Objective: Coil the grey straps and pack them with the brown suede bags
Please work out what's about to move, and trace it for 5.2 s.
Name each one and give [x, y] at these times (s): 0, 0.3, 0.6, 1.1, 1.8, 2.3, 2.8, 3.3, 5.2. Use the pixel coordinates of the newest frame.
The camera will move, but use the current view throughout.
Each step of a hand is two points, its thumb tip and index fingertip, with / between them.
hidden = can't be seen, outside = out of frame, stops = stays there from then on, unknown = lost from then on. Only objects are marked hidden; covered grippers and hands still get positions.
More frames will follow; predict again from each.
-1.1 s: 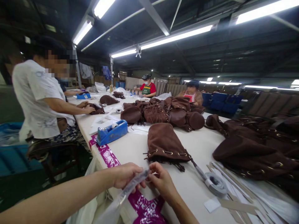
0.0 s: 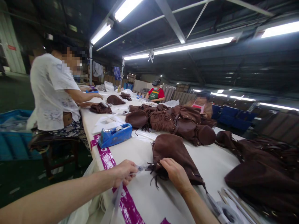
brown suede fringed bag: [173, 156] [174, 157] [174, 157] [175, 155] [177, 161] [177, 170] stops
grey plastic-sleeved strap: [120, 190] [137, 201] [136, 197] [142, 191] [176, 220] outside outside outside [210, 193]
left hand: [139, 176]/[137, 172] [148, 191]/[147, 187] [144, 186]/[144, 182] [151, 163]/[153, 176] [178, 203]/[176, 196] [184, 201]/[186, 219] [185, 209]/outside [184, 193]/[190, 204] [223, 202]/[221, 220]
right hand: [165, 165]/[159, 164] [166, 172]/[159, 168] [153, 170]/[150, 174] [154, 162]/[153, 166] [176, 203]/[176, 207] outside [187, 220]/outside outside [207, 199]/[196, 187]

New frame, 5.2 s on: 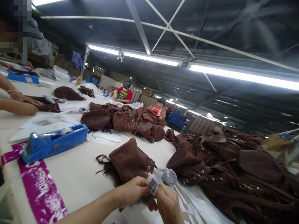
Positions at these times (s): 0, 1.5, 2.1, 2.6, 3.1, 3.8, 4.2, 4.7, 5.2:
grey plastic-sleeved strap: [153, 185] [156, 221] outside outside outside outside outside outside outside
cardboard strip: [177, 216] [177, 216] [177, 216] [177, 216] [177, 216] [169, 215] [166, 214] outside outside
left hand: [160, 189]/[158, 205] [148, 214]/[148, 217] outside outside outside outside outside outside outside
right hand: [151, 190]/[145, 183] [181, 216]/[172, 208] outside outside outside [171, 223]/[161, 219] [170, 211]/[167, 218] outside/[166, 217] outside

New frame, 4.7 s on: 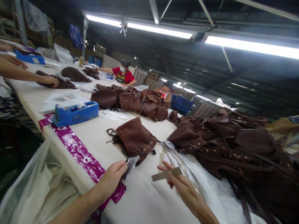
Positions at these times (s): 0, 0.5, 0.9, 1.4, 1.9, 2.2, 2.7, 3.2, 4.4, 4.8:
grey plastic-sleeved strap: [129, 167] [127, 166] [126, 169] [127, 171] [127, 168] [127, 165] [126, 162] [122, 162] [120, 165] [119, 164]
cardboard strip: [166, 174] [146, 188] [140, 193] [139, 192] [131, 180] [129, 176] [126, 174] [124, 168] [124, 159] [123, 156]
left hand: [131, 165]/[128, 173] [128, 163]/[125, 171] [127, 164]/[124, 172] [125, 166]/[122, 174] [124, 166]/[124, 174] [124, 165]/[124, 172] [122, 163]/[122, 170] [120, 158]/[119, 166] [120, 157]/[119, 165] [119, 158]/[121, 164]
right hand: [168, 171]/[162, 164] [138, 189]/[139, 189] [130, 184]/[131, 197] [126, 176]/[128, 182] [124, 171]/[130, 171] [124, 167]/[130, 169] [123, 168]/[126, 164] [123, 179]/[118, 179] [121, 161]/[119, 162] [122, 157]/[121, 160]

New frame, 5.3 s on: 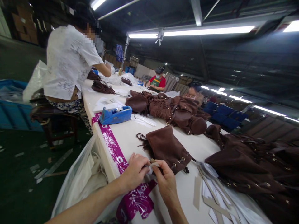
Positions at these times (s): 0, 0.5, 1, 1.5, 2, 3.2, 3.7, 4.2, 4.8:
grey plastic-sleeved strap: [149, 172] [152, 171] [152, 171] [154, 174] [155, 174] hidden hidden [177, 186] [178, 190]
cardboard strip: [153, 163] [154, 163] [154, 166] [155, 170] [155, 173] hidden hidden [173, 187] [174, 191]
left hand: [148, 169]/[150, 171] [148, 169]/[150, 166] [148, 170]/[151, 171] [151, 171]/[154, 172] [153, 174]/[152, 180] unknown
right hand: [154, 165]/[152, 165] [154, 165]/[154, 167] [154, 167]/[156, 154] [157, 166]/[156, 171] [159, 173]/[155, 180] unknown

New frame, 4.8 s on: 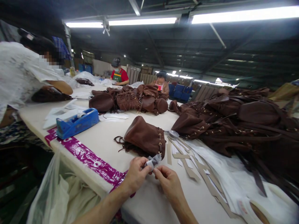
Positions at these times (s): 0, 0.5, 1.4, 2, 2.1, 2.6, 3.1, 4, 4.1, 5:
brown suede fringed bag: [144, 137] [144, 137] [144, 137] [144, 137] [144, 137] [144, 137] [144, 137] [141, 142] [139, 140] [150, 111]
grey plastic-sleeved strap: [153, 162] [153, 163] [157, 166] [154, 171] [154, 169] [153, 173] [154, 170] [130, 163] [127, 162] [158, 135]
grey plastic-sleeved strap: [173, 134] [173, 134] [173, 134] [173, 134] [173, 134] [173, 134] [173, 134] [173, 134] [173, 134] [158, 77]
cardboard strip: [150, 165] [150, 165] [154, 170] [153, 174] [153, 172] [152, 176] [151, 171] [132, 161] [129, 160] [158, 135]
left hand: [151, 166]/[151, 170] [151, 162]/[149, 169] [156, 171]/[157, 170] [154, 179]/[153, 165] [154, 180]/[154, 165] [152, 172]/[156, 172] [153, 174]/[156, 174] [143, 151]/[142, 150] [163, 163]/[159, 152] [143, 114]/[143, 112]
right hand: [153, 169]/[154, 178] [153, 170]/[153, 176] [154, 171]/[158, 173] [160, 173]/[164, 191] [159, 172]/[165, 192] [155, 172]/[161, 194] [153, 168]/[155, 190] unknown

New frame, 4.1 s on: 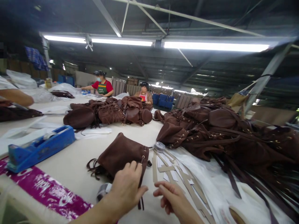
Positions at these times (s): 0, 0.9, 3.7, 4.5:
brown suede fringed bag: [124, 157] [133, 122] [129, 145] [129, 144]
grey plastic-sleeved strap: [104, 192] [140, 151] [154, 151] [154, 151]
grey plastic-sleeved strap: [160, 146] [138, 92] [75, 162] [75, 162]
cardboard strip: [107, 188] [140, 151] hidden hidden
left hand: [145, 184]/[142, 171] [125, 129]/[125, 126] [123, 161]/[118, 172] [122, 167]/[124, 170]
right hand: [157, 187]/[156, 187] [137, 114]/[136, 98] unknown

